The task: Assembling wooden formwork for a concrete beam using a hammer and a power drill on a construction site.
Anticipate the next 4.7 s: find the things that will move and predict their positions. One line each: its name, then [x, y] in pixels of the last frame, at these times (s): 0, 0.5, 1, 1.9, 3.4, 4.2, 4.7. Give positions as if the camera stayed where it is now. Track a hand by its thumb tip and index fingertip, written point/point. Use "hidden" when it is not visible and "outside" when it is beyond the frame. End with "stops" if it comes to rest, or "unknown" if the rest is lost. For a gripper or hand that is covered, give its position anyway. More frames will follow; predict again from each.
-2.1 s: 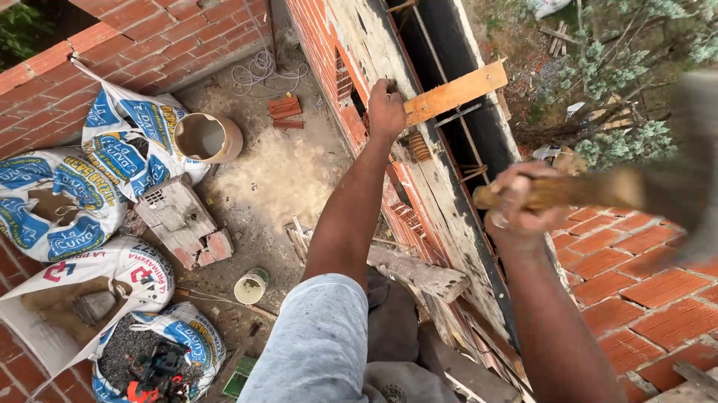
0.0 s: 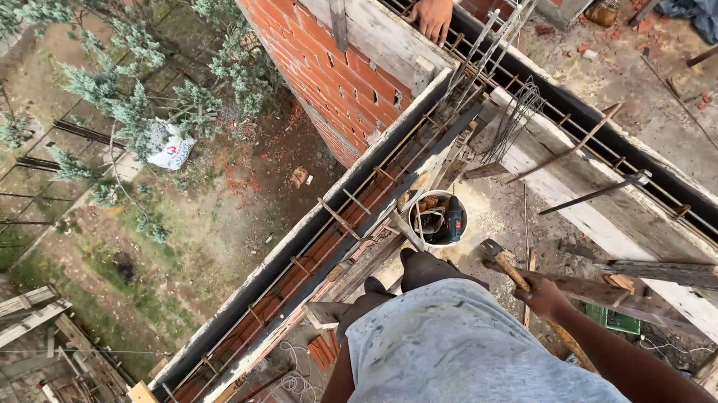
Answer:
claw hammer with wooden handle: [530, 293] [515, 309] [529, 366] [561, 261] [588, 125] [514, 37] [514, 9]
right hand: [511, 291]/[519, 290] [499, 315]/[509, 312] [514, 364]/[524, 368] [551, 257]/[548, 264] [575, 120]/[565, 130] [508, 33]/[511, 28] outside

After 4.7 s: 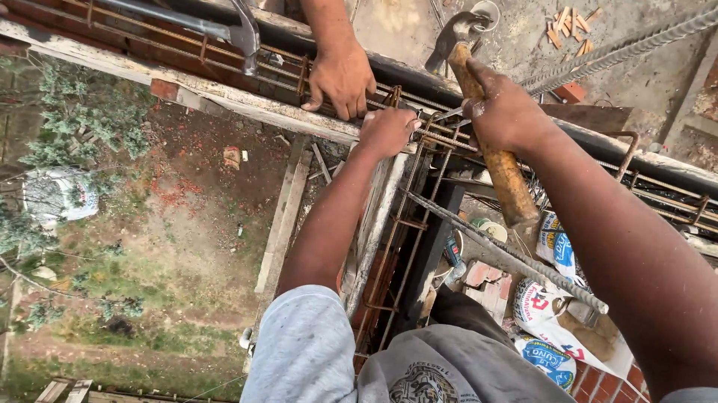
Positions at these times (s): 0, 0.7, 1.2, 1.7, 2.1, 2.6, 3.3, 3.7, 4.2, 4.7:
claw hammer with wooden handle: [487, 121] [495, 99] [484, 148] [489, 128] [492, 157] [479, 156] [503, 148] [486, 152] [536, 70] [470, 153]
left hand: [412, 129]/[411, 136] [412, 135]/[409, 139] [409, 137]/[407, 137] [409, 141]/[405, 146] [407, 140]/[397, 150] [408, 140]/[401, 145] [403, 143]/[398, 144] [391, 143]/[391, 133] [407, 179]/[397, 129] [405, 177]/[409, 130]
right hand: [471, 114]/[468, 71] [487, 113]/[480, 72] [475, 144]/[475, 117] [490, 127]/[484, 78] [491, 139]/[487, 104] [492, 162]/[482, 100] [496, 152]/[485, 101] [490, 164]/[488, 139] [511, 82]/[522, 80] [461, 159]/[466, 142]

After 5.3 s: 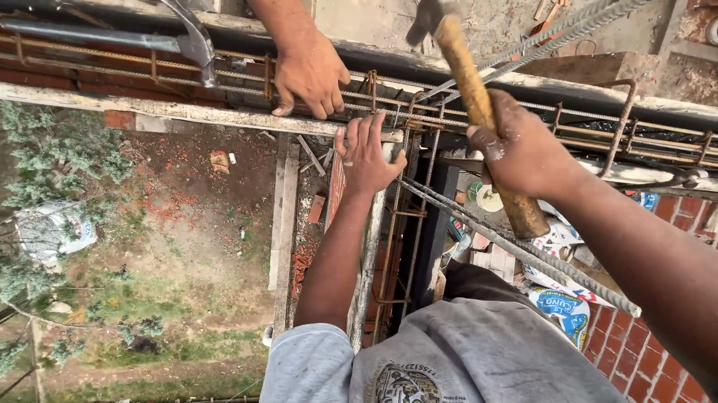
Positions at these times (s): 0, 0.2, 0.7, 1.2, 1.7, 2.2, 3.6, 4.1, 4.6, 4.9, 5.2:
claw hammer with wooden handle: [477, 103] [483, 118] [651, 231] [628, 232] [546, 189] [484, 100] [504, 38] outside [465, 136] [462, 122] outside
left hand: [403, 153]/[382, 114] [398, 152]/[380, 116] [403, 184]/[348, 165] [402, 205]/[371, 197] [394, 202]/[368, 184] [395, 198]/[378, 189] [394, 188]/[377, 183] [392, 189]/[380, 188] stops
right hand: [480, 135]/[480, 108] [490, 149]/[489, 113] [649, 298]/[659, 248] [620, 269]/[616, 243] [560, 237]/[552, 188] [486, 140]/[479, 85] [506, 55]/[490, 65] [512, 50]/[488, 60] [470, 129]/[457, 144] [474, 120]/[458, 120] [506, 47]/[483, 60]

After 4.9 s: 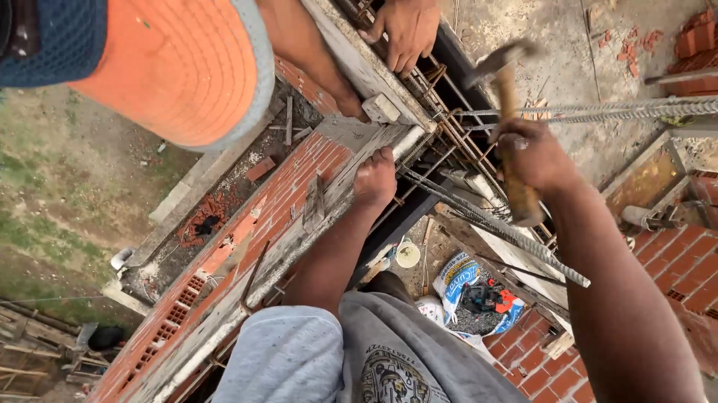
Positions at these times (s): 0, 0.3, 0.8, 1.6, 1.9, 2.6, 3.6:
claw hammer with wooden handle: [512, 125] [636, 47] [496, 127] [517, 141] [521, 133] [495, 81] [522, 259]
left hand: [387, 159]/[382, 151] [389, 162]/[380, 154] [392, 158]/[381, 154] [386, 159]/[381, 151] [390, 170]/[380, 149] [390, 172]/[381, 149] [373, 171]/[358, 144]
right hand: [523, 128]/[507, 123] [594, 82]/[574, 80] [505, 140]/[491, 143] [510, 141]/[493, 142] [523, 132]/[507, 140] [501, 85]/[489, 89] [522, 243]/[532, 234]

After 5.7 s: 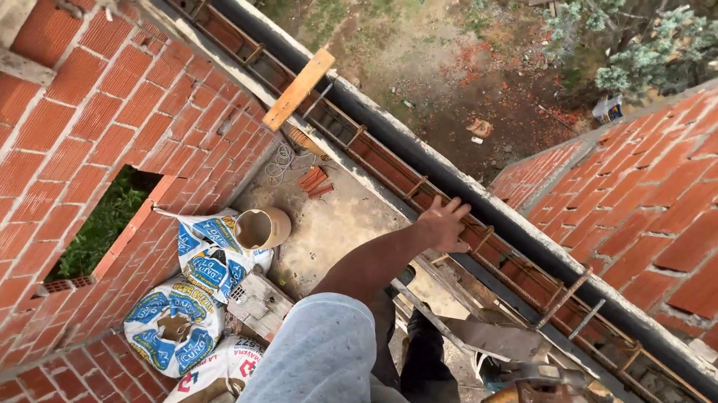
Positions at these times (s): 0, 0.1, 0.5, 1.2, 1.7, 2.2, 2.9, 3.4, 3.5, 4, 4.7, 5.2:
claw hammer with wooden handle: hidden [528, 392] [487, 396] outside outside outside [479, 354] [492, 388] [481, 380] [420, 358] [305, 245] [203, 127]
left hand: [468, 247]/[456, 230] [472, 251]/[458, 232] [470, 249]/[462, 232] [467, 247]/[459, 232] [448, 238]/[440, 229] [443, 240]/[438, 228] [457, 244]/[450, 230] [466, 240]/[461, 225] [463, 237]/[459, 226] [414, 382]/[439, 381] [311, 204]/[317, 205] [182, 96]/[194, 100]

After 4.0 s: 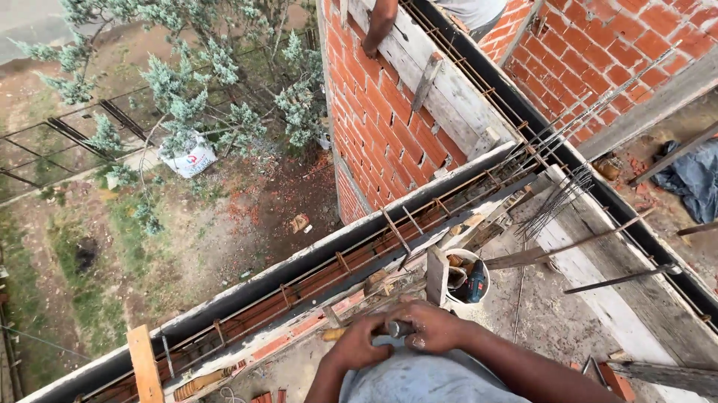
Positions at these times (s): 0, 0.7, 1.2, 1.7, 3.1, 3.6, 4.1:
claw hammer with wooden handle: [368, 330] outside outside outside hidden hidden hidden
teal cordless drill: [476, 281] hidden hidden hidden [481, 271] [497, 264] [530, 169]
left hand: [389, 342]/[395, 323] [240, 389]/[245, 385] outside outside [390, 246]/[367, 240] [389, 249]/[373, 237] [386, 242]/[367, 239]
right hand: [401, 338]/[391, 335] [424, 295]/[415, 290] [291, 316]/[291, 301] [290, 323]/[296, 305] [471, 291]/[487, 284] [497, 281]/[515, 282] [537, 194]/[570, 184]

